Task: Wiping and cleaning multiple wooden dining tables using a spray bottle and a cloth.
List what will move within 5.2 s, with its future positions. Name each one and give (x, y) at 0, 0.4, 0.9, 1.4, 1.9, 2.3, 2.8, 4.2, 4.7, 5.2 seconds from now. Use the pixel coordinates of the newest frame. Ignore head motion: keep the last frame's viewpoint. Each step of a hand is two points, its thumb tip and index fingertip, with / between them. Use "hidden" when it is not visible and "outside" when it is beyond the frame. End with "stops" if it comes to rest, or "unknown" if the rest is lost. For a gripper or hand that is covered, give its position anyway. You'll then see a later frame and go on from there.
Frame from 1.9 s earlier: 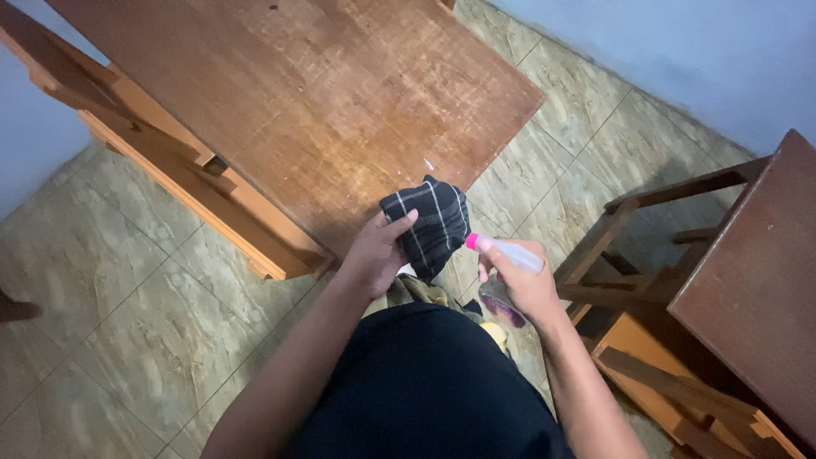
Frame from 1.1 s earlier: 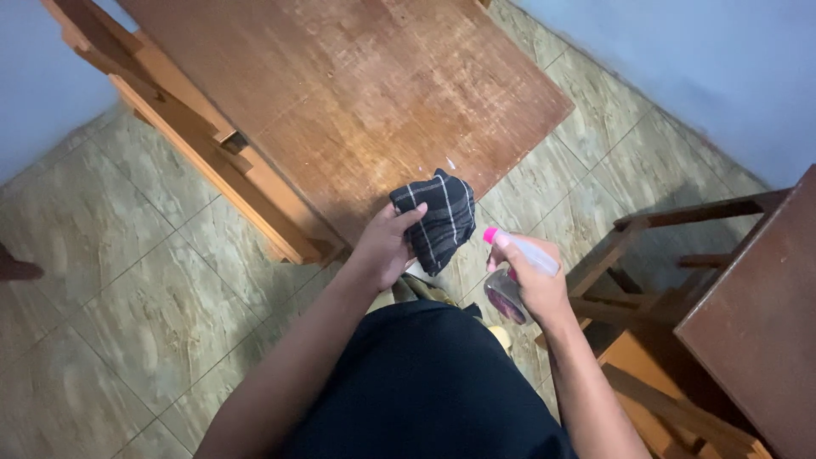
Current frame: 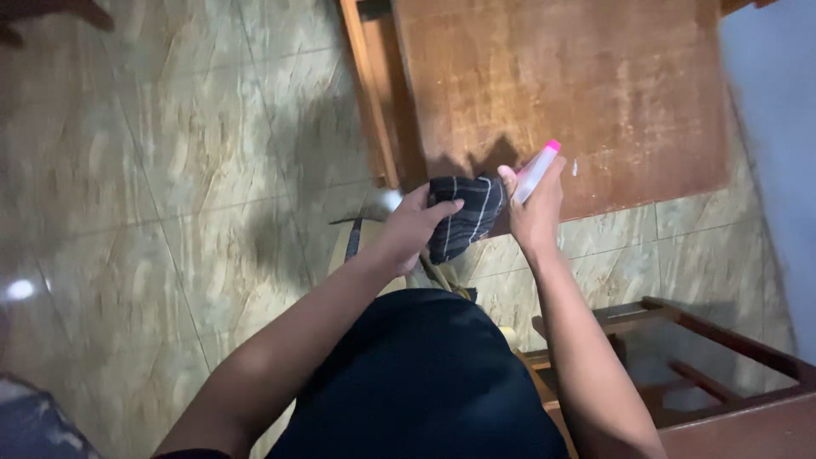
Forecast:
black plaid cloth: (464, 213) (457, 226) (450, 238) (437, 243) (462, 249) (492, 213) (543, 195) (615, 190) (541, 143) (577, 209)
clear spray bottle with pink nozzle: (527, 182) (508, 179) (505, 178) (500, 170) (396, 230) stops
left hand: (459, 204)/(464, 192) (452, 218)/(450, 207) (446, 233)/(446, 222) (429, 235)/(433, 223) (448, 226)/(447, 217) (454, 229)/(448, 204) (497, 242)/(495, 215) (525, 236)/(500, 208) (524, 218)/(495, 183) (524, 216)/(492, 186)
right hand: (501, 168)/(535, 162) (487, 169)/(521, 156) (478, 176)/(520, 147) (486, 189)/(526, 149) (474, 247)/(474, 223) (466, 237)/(474, 216) (524, 224)/(528, 195) (588, 214)/(620, 174) (543, 170)/(529, 126) (555, 221)/(579, 193)

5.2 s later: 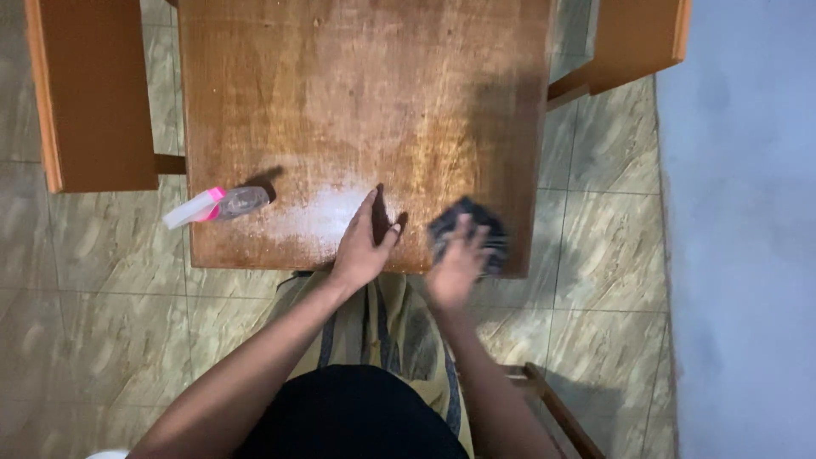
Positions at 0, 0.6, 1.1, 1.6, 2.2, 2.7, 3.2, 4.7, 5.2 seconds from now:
black plaid cloth: (468, 235) (522, 185) (453, 299) (407, 302) (353, 319) (362, 318) (312, 305) outside outside
clear spray bottle with pink nozzle: (222, 204) (222, 204) (222, 204) (222, 204) (285, 192) (243, 217) (123, 238) outside outside
left hand: (397, 230)/(368, 188) (409, 252)/(394, 204) (412, 291)/(401, 252) (303, 286)/(293, 263) (301, 211)/(299, 185) (262, 222)/(275, 209) (155, 222)/(176, 166) outside outside
right hand: (443, 245)/(471, 215) (497, 213)/(510, 181) (431, 324)/(436, 290) (408, 301)/(420, 284) (364, 318)/(381, 303) (376, 322)/(392, 303) (330, 314)/(347, 285) outside outside

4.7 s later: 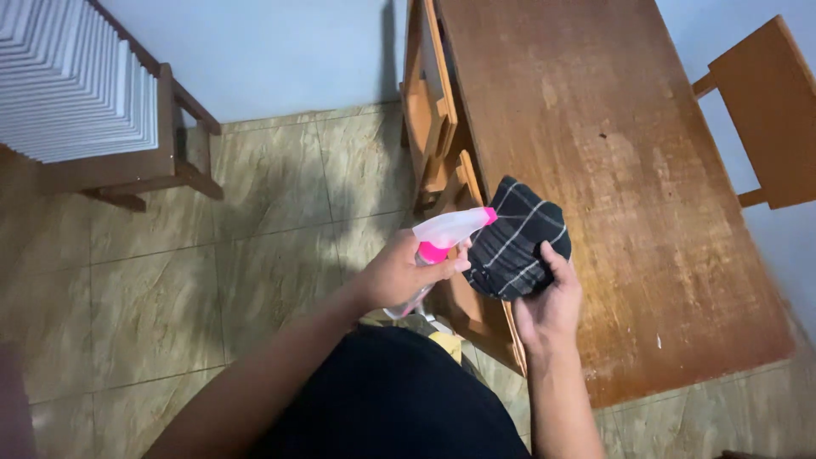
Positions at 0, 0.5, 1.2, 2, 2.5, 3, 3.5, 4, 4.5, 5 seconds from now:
black plaid cloth: (516, 240) (531, 137) (547, 101) (532, 56) (530, 60) (528, 74) (533, 145) (528, 196) (557, 178) (560, 225)
clear spray bottle with pink nozzle: (430, 258) (458, 121) (506, 44) (507, 50) (506, 55) (508, 56) (508, 42) stops
left hand: (464, 267)/(466, 245) (474, 142)/(484, 128) (510, 57)/(535, 36) (499, 55)/(531, 36) (502, 59)/(526, 44) (503, 65)/(526, 42) (503, 51)/(528, 19) (490, 146)/(515, 136) (487, 158)/(505, 138) (508, 170)/(537, 157)
right hand: (546, 244)/(535, 228) (554, 141)/(545, 130) (567, 104)/(580, 104) (548, 54)/(561, 57) (544, 58)/(557, 60) (543, 72)/(556, 73) (549, 144)/(558, 144) (494, 192)/(535, 187) (521, 166)/(560, 158) (534, 248)/(550, 212)

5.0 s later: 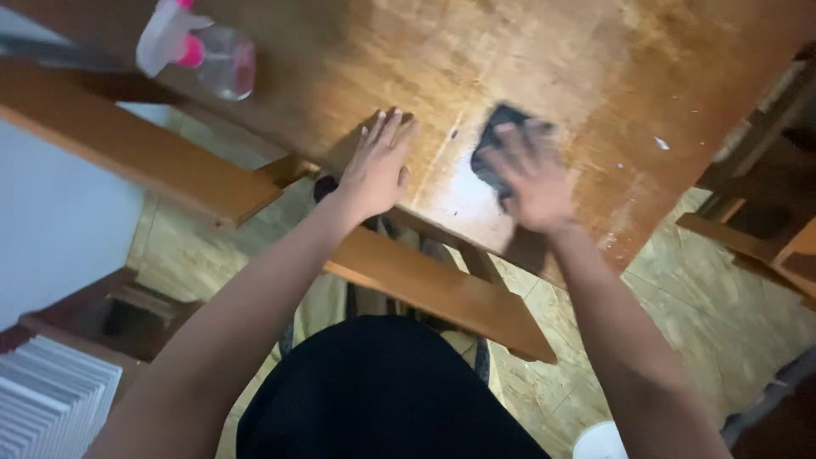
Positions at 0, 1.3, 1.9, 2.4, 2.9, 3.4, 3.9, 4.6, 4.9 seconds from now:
black plaid cloth: (510, 153) (606, 84) (557, 3) (541, 106) outside (578, 19) (708, 20) outside (691, 94)
left hand: (400, 168)/(412, 118) (480, 123)/(475, 61) (478, 92)/(458, 44) (485, 93)/(460, 44) (518, 60)/outside (514, 29)/outside (503, 39)/outside (496, 50)/outside (487, 54)/outside
right hand: (507, 203)/(486, 153) (579, 120)/(600, 59) (537, 49)/outside (515, 138)/(532, 79) (633, 26)/outside (545, 58)/outside (667, 45)/outside (676, 4)/outside (650, 112)/(701, 56)

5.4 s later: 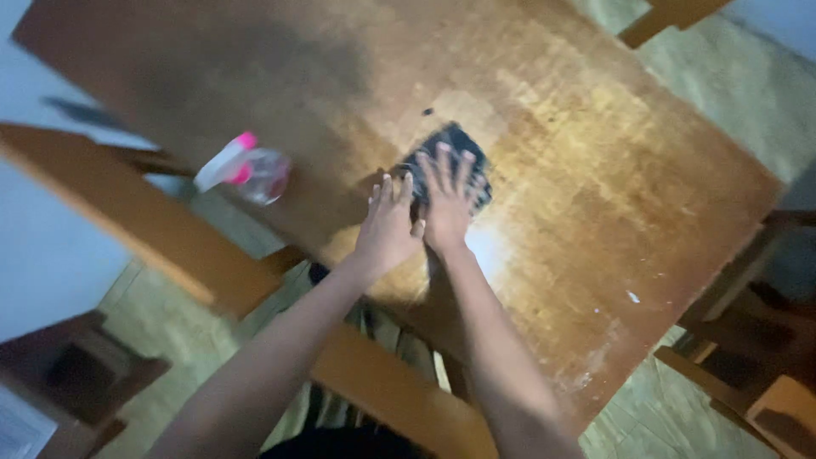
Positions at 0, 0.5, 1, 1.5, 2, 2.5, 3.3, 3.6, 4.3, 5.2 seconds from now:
black plaid cloth: (446, 172) (430, 259) (408, 353) outside outside outside outside outside (363, 454) outside
clear spray bottle with pink nozzle: (249, 171) (249, 171) (262, 213) (260, 246) outside outside outside (185, 404) (318, 323) (500, 336)
left hand: (419, 222)/(403, 172) (289, 242)/(273, 199) (257, 233)/(222, 184) (227, 275)/(224, 258) outside outside outside outside (302, 368)/(330, 309) (492, 353)/(535, 332)
right hand: (426, 203)/(421, 154) (437, 280)/(426, 253) (432, 354)/(434, 323) outside/(414, 448) outside outside outside outside outside/(421, 427) outside/(580, 458)

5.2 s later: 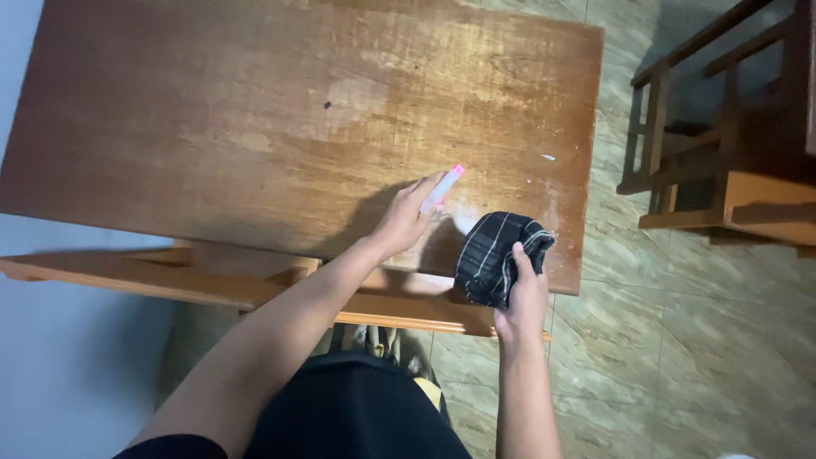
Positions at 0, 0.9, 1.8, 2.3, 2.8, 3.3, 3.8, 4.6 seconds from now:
black plaid cloth: (500, 259) (487, 276) (352, 177) (323, 172) (341, 96) (338, 131) (286, 76) (373, 30)
clear spray bottle with pink nozzle: (436, 198) (440, 200) (421, 183) stops
left hand: (430, 204)/(443, 169) (440, 213)/(446, 167) (251, 176)/(244, 121) (260, 155)/(250, 114) (276, 121)/(259, 90) (253, 110)/(240, 79) (261, 74)/(252, 48) (278, 64)/(270, 29)
right hand: (518, 246)/(518, 231) (509, 264)/(506, 247) (344, 176)/(357, 162) (303, 187)/(337, 153) (316, 104)/(351, 80) (337, 152)/(340, 110) (277, 101)/(275, 63) (362, 43)/(379, 10)

